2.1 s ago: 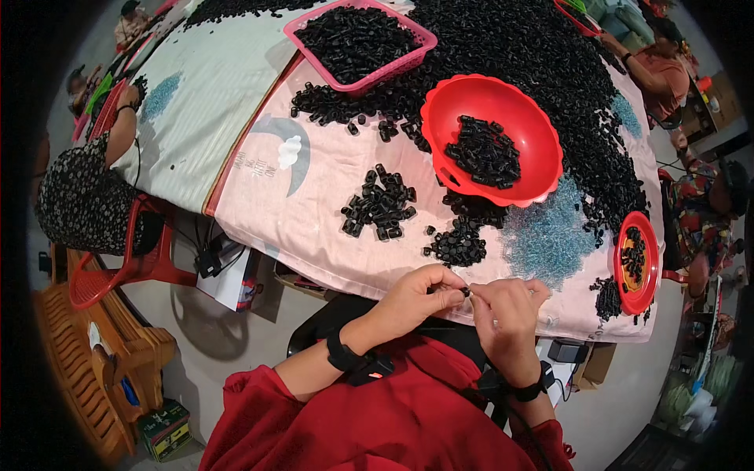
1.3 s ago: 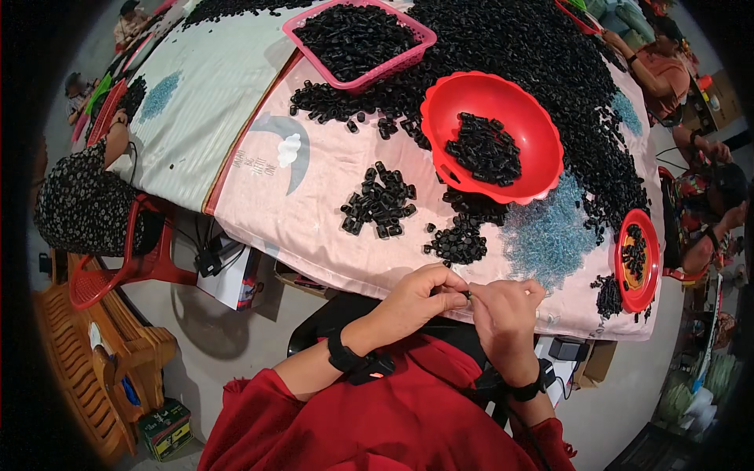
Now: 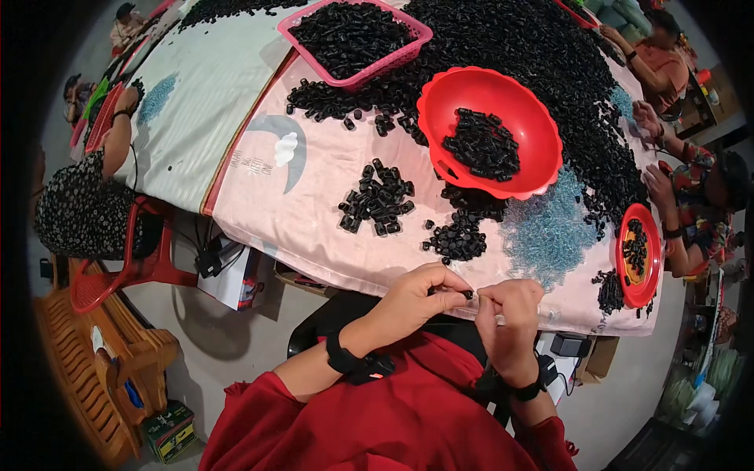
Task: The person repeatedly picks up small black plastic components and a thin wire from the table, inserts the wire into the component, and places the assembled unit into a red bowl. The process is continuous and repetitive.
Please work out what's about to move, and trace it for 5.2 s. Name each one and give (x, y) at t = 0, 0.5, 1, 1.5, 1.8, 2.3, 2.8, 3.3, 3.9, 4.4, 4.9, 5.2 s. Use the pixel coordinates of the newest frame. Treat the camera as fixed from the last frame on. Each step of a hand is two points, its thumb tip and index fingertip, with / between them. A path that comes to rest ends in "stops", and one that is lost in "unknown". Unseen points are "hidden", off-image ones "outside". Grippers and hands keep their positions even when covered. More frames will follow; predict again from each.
left hand: (458, 297)/(464, 291) (458, 297)/(464, 289) (464, 297)/(468, 290) (464, 297)/(468, 292) (463, 295)/(466, 294) (463, 292)/(463, 297) (463, 296)/(463, 296) (463, 300)/(467, 298) (464, 298)/(467, 296) (464, 299)/(468, 304) (463, 298)/(460, 313) (463, 297)/(460, 311)
right hand: (478, 301)/(479, 291) (475, 299)/(478, 287) (475, 291)/(481, 284) (474, 300)/(475, 280) (469, 308)/(476, 281) (460, 308)/(475, 278) (468, 310)/(474, 282) (477, 302)/(476, 285) (462, 312)/(476, 285) (455, 315)/(470, 292) stops

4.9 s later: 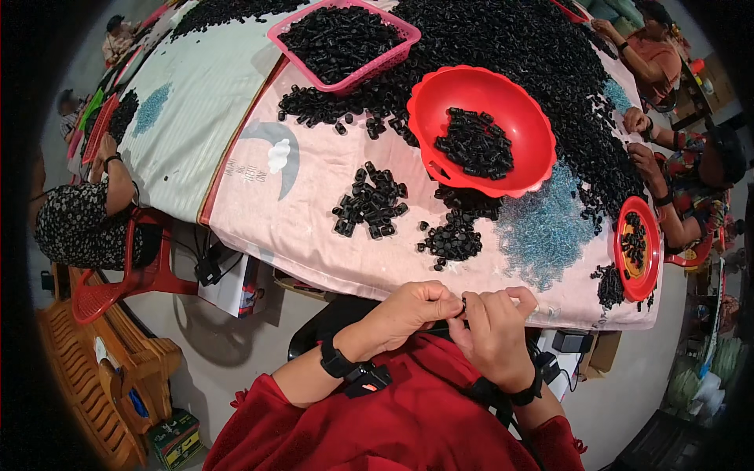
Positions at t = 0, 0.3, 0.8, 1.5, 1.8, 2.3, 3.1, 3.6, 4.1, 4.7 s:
small black plastic component: (463, 306) (462, 304) (448, 286) (436, 281) (426, 221) hidden hidden hidden hidden hidden
left hand: (460, 297)/(457, 312) (460, 296)/(457, 311) (445, 279)/(460, 279) (426, 257)/(453, 284) (442, 181)/(454, 185) (458, 148)/(452, 139) (444, 215)/(432, 212) (430, 243)/(424, 235) (438, 249)/(433, 242) (443, 287)/(445, 287)
right hand: (456, 316)/(462, 299) (457, 312)/(462, 294) (500, 271)/(502, 253) (482, 261)/(489, 259) (488, 263)/(497, 265) (485, 266)/(493, 264) (482, 264)/(492, 260) (461, 260)/(455, 246) (463, 246)/(461, 234) (457, 245)/(452, 233)

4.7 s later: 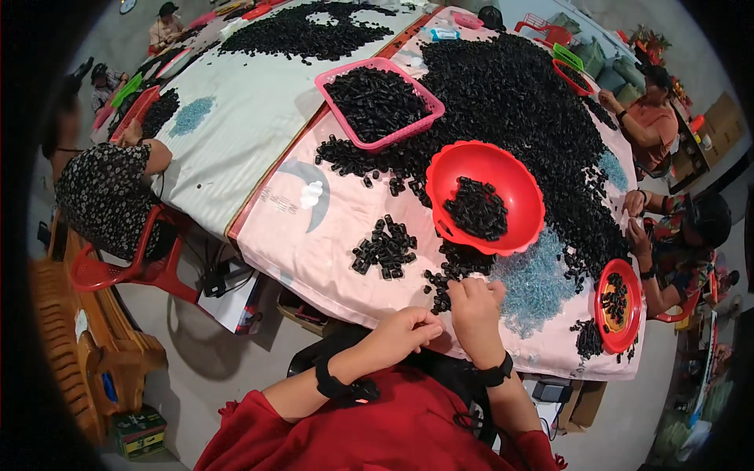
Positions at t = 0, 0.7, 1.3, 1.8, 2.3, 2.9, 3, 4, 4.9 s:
small black plastic component: hidden (437, 338) (434, 353) (436, 365) (435, 365) (435, 362) (435, 364) (434, 355) (442, 366)
thin wire: hidden hidden (451, 353) (442, 366) (437, 364) hidden hidden hidden hidden
left hand: (439, 330)/(440, 331) (432, 336)/(443, 339) (427, 351)/(443, 352) (428, 363)/(441, 357) (428, 363)/(439, 357) (427, 363)/(439, 362) (428, 364)/(439, 363) (424, 351)/(438, 354) (434, 366)/(444, 362)
right hand: (454, 296)/(451, 286) (469, 324)/(473, 320) (461, 356)/(461, 349) (448, 368)/(450, 364) (442, 368)/(442, 364) (451, 332)/(454, 320) (449, 326)/(452, 316) (469, 354)/(466, 343) (449, 370)/(452, 360)

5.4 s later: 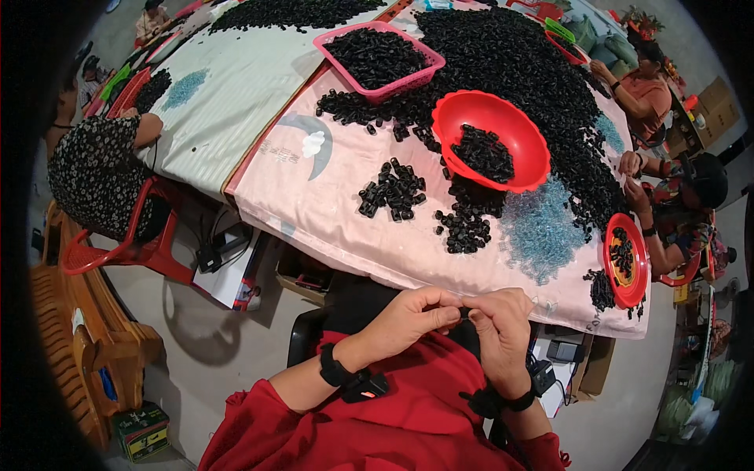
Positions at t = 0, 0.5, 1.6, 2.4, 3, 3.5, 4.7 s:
small black plastic component: (463, 311) (463, 312) (462, 309) (462, 311) (452, 299) hidden hidden
left hand: (456, 312)/(465, 310) (458, 313)/(467, 309) (454, 306)/(460, 313) (456, 307)/(458, 320) (446, 298)/(453, 300) (431, 272)/(441, 273) (449, 246)/(439, 241)
right hand: (467, 312)/(467, 301) (466, 314)/(464, 305) (450, 326)/(464, 300) (452, 326)/(467, 304) (494, 283)/(504, 273) (499, 270)/(505, 271) (479, 263)/(468, 237)

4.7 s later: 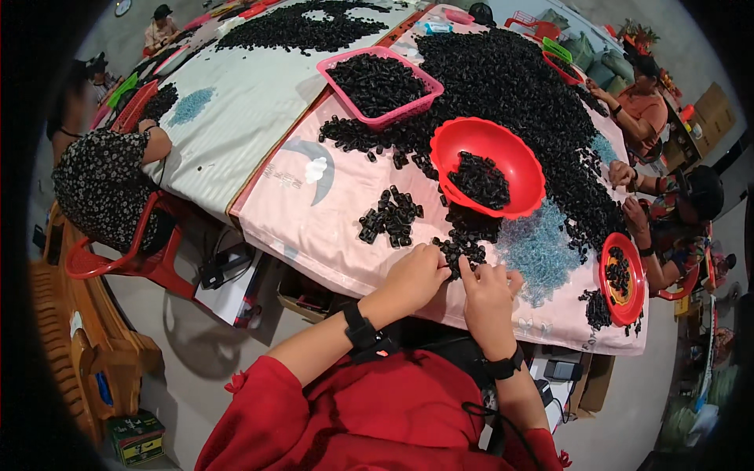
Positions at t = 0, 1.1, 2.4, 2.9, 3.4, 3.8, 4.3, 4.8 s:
small black plastic component: hidden (451, 321) (457, 329) (458, 331) (458, 329) (459, 328) (457, 330) (459, 353)
left hand: (446, 271)/(436, 265) (444, 316)/(461, 317) (449, 327)/(459, 318) (451, 331)/(458, 321) (452, 331)/(460, 322) (452, 331)/(460, 323) (451, 331)/(459, 324) (452, 355)/(462, 351)
right hand: (474, 286)/(464, 262) (478, 315)/(478, 308) (470, 331)/(470, 323) (471, 332)/(474, 323) (465, 334)/(461, 321) (467, 334)/(463, 322) (466, 336)/(459, 324) (444, 291)/(444, 283)

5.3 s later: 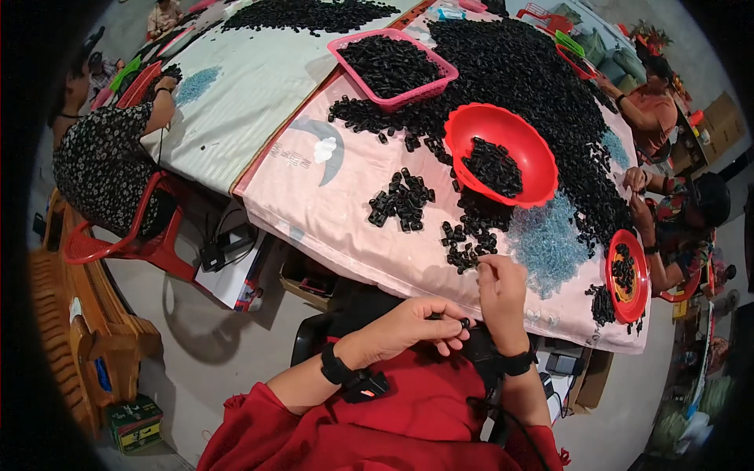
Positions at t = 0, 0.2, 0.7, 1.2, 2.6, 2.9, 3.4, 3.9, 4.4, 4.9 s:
small black plastic component: (464, 323) (463, 318) (466, 321) (471, 323) (470, 324) (471, 322) (468, 325) (467, 329) (461, 312) (455, 309)
small black plastic piece: (479, 264) (488, 288) (491, 321) (489, 324) (477, 336) (475, 338) (474, 344) (472, 345) hidden hidden
left hand: (457, 326)/(469, 323) (455, 320)/(467, 317) (458, 323)/(469, 321) (463, 329)/(473, 323) (460, 327)/(467, 322) (463, 327)/(467, 326) (463, 323)/(465, 334) (463, 322)/(456, 337) (455, 306)/(469, 310) (451, 288)/(463, 315)
right hand: (481, 269)/(480, 262) (490, 287)/(486, 280) (493, 321)/(486, 310) (492, 327)/(491, 314) (466, 338)/(476, 309) (463, 338)/(475, 312) (461, 339)/(475, 323) (455, 341)/(467, 324) (515, 281)/(519, 279) (497, 283)/(500, 281)

